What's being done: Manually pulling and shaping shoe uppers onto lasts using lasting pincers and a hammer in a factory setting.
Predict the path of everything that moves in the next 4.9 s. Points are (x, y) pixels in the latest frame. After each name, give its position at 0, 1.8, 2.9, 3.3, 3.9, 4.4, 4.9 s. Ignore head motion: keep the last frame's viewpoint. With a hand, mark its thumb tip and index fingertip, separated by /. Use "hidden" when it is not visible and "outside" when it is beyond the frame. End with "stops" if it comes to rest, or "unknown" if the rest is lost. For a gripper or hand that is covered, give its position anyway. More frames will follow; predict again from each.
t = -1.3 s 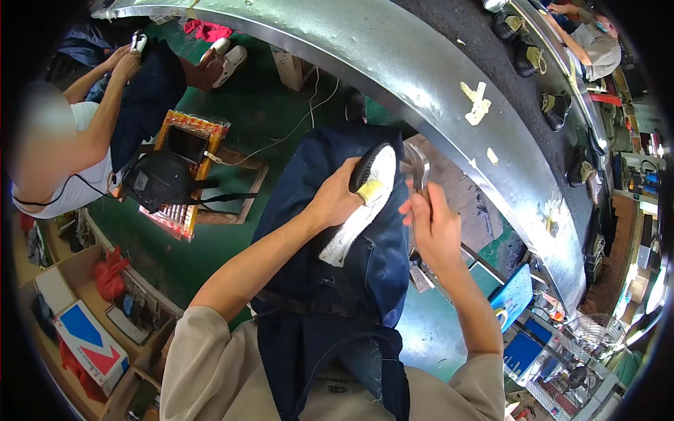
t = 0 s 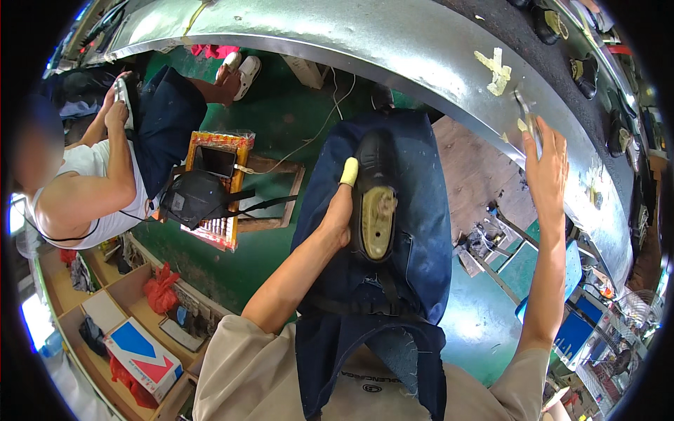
metal lasting pincers: (529, 124) (546, 121) stops
black shoe on a last: (376, 197) (339, 200) (535, 29) stops
left hand: (346, 164)/(385, 181) (308, 168)/(305, 144) (264, 72)/(270, 49) (278, 8)/outside (280, 8)/outside (283, 4)/outside (362, 61)/(421, 91)
right hand: (532, 135)/(539, 123) (346, 252)/(372, 199) (476, 64)/(477, 58) (435, 10)/outside outside outside (446, 9)/(452, 26)

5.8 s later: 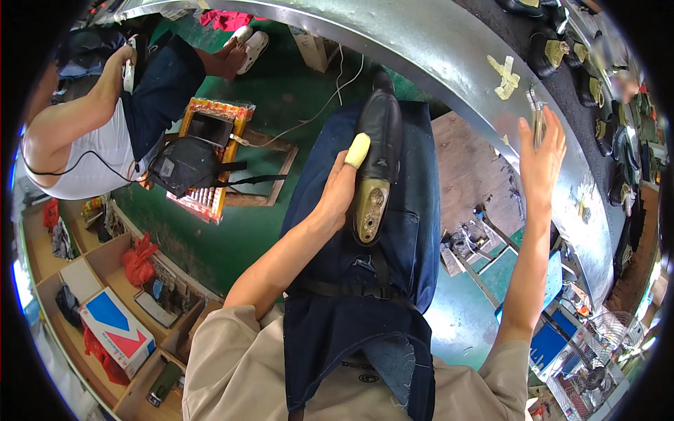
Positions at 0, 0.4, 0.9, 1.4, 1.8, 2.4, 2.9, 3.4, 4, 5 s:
metal lasting pincers: (538, 122) (536, 118) (439, 188) (438, 184) (441, 186) (442, 184) (441, 185) (441, 184) (449, 178) (433, 177)
black shoe on a last: (377, 163) (378, 159) (396, 148) (379, 160) (381, 161) (385, 161) (384, 163) (381, 164) (419, 176) (425, 160)
left hand: (357, 141)/(377, 150) (335, 148)/(371, 155) (348, 140)/(383, 152) (343, 147)/(378, 157) (342, 147)/(375, 157) (346, 148)/(380, 158) (343, 154)/(379, 164) (341, 153)/(374, 164) (353, 142)/(382, 126) (399, 156)/(398, 125)
right hand: (528, 123)/(537, 113) (529, 124)/(545, 116) (428, 194)/(422, 183) (429, 188)/(422, 181) (432, 189)/(425, 181) (432, 188)/(426, 181) (429, 189)/(423, 182) (429, 189)/(423, 183) (436, 190)/(431, 179) (429, 188)/(409, 193)

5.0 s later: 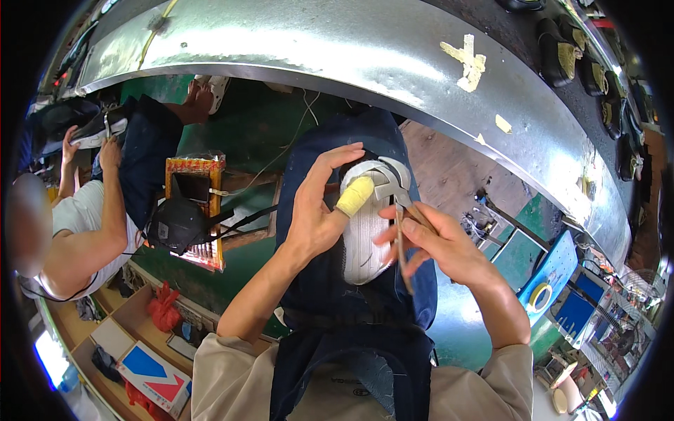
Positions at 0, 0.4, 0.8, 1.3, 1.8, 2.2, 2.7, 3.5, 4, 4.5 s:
metal lasting pincers: (402, 210) (389, 201) (383, 199) (390, 205) (378, 245) (357, 259) (379, 262) (372, 242) (365, 214) (364, 176)
black shoe on a last: (371, 221) (360, 223) (360, 221) (360, 221) (372, 222) (358, 229) (379, 219) (363, 208) (359, 214) (360, 207)
left hand: (366, 189)/(358, 153) (334, 182)/(348, 151) (349, 179)/(354, 151) (346, 180)/(340, 146) (365, 180)/(367, 144) (344, 198)/(366, 157) (340, 247)/(355, 238) (330, 221)/(331, 193) (336, 203)/(328, 170) (353, 205)/(330, 158)
right hand: (403, 217)/(386, 222) (383, 216)/(390, 210) (387, 228)/(395, 217) (398, 223)/(405, 216) (390, 257)/(399, 249) (368, 275)/(378, 264) (385, 284)/(401, 277) (384, 258)/(396, 249) (372, 231)/(387, 226) (369, 195)/(380, 187)

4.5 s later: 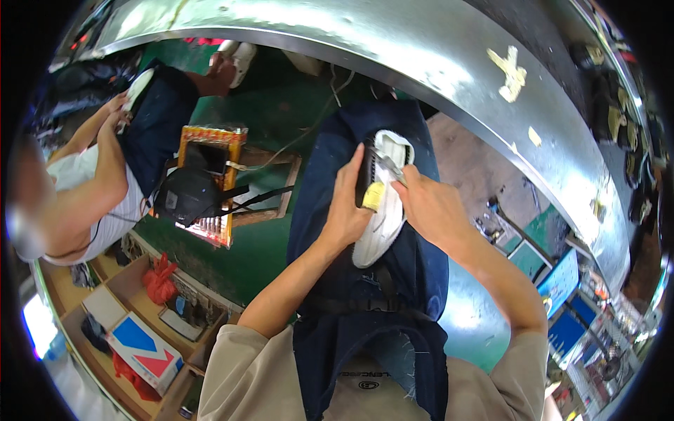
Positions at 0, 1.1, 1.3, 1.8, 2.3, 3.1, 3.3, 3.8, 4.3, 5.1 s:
metal lasting pincers: (392, 168) (408, 199) (432, 221) (413, 221) (393, 224) (408, 256) (404, 240) (401, 209) (397, 226) (494, 113)
black shoe on a last: (382, 198) (391, 200) (402, 203) (402, 205) (384, 190) (390, 203) (384, 198) (385, 207) (373, 205) (372, 202)
left hand: (375, 195)/(359, 145) (353, 168)/(365, 151) (375, 172)/(386, 149) (377, 189)/(383, 161) (369, 206)/(355, 177) (381, 225)/(357, 174) (389, 240)/(349, 172) (361, 186)/(372, 169) (361, 187)/(355, 167) (359, 181)/(359, 167)
right hand: (394, 187)/(406, 181) (419, 212)/(419, 198) (431, 230)/(422, 227) (434, 237)/(436, 227) (386, 235)/(399, 233) (413, 263)/(423, 272) (405, 256)/(416, 241) (397, 227)/(413, 231) (393, 232)/(390, 242) (485, 134)/(501, 136)

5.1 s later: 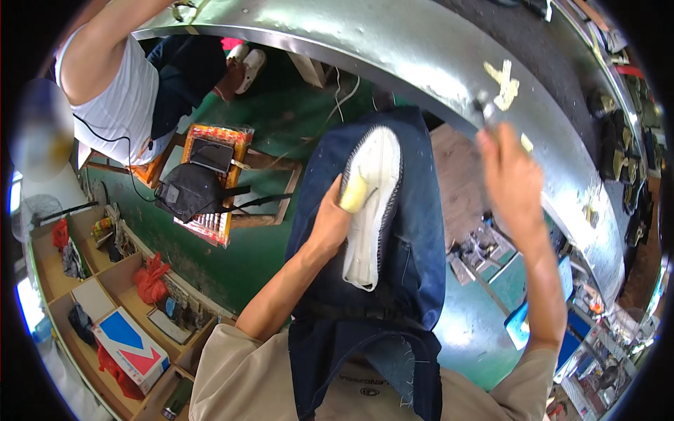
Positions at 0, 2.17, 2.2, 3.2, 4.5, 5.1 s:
metal lasting pincers: (489, 118) (515, 113) stops
black shoe on a last: (372, 205) (382, 240) (381, 236) (423, 149) hidden (611, 93)
black shoe on a last: outside outside outside outside (590, 52) (534, 41)
left hand: (361, 183)/(361, 172) (401, 249)/(389, 207) (400, 246)/(388, 205) (380, 149)/(402, 146) (381, 58)/(391, 40) (386, 82)/(415, 81)
right hand: (481, 140)/(495, 142) (374, 210)/(381, 196) (371, 204)/(380, 192) (409, 213)/(440, 162) (593, 60)/(605, 81) (537, 178)/(524, 129)

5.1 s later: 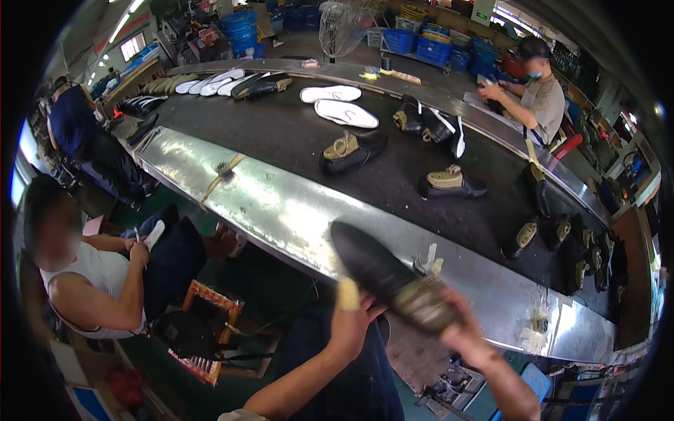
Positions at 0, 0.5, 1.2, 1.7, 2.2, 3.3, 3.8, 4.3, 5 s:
metal lasting pincers: (424, 269) (424, 269) (387, 323) (398, 334) (370, 359) (385, 365) (350, 338) (426, 296) (432, 341)
black shoe on a last: (390, 277) (317, 350) (348, 373) (353, 375) (351, 372) (362, 365) (359, 374) (361, 362) (361, 345)
left hand: (337, 284)/(362, 274) (283, 318)/(325, 321) (353, 342)/(358, 316) (354, 345)/(355, 322) (344, 347)/(346, 323) (347, 340)/(356, 323) (332, 344)/(346, 322) (330, 342)/(347, 320) (333, 350)/(327, 330)
right hand: (445, 330)/(442, 293) (457, 286)/(463, 272) (370, 344)/(384, 327) (385, 351)/(393, 341) (366, 375)/(365, 375) (372, 389)/(374, 376) (368, 355)/(373, 353) (443, 273)/(449, 257) (414, 143)/(413, 136)

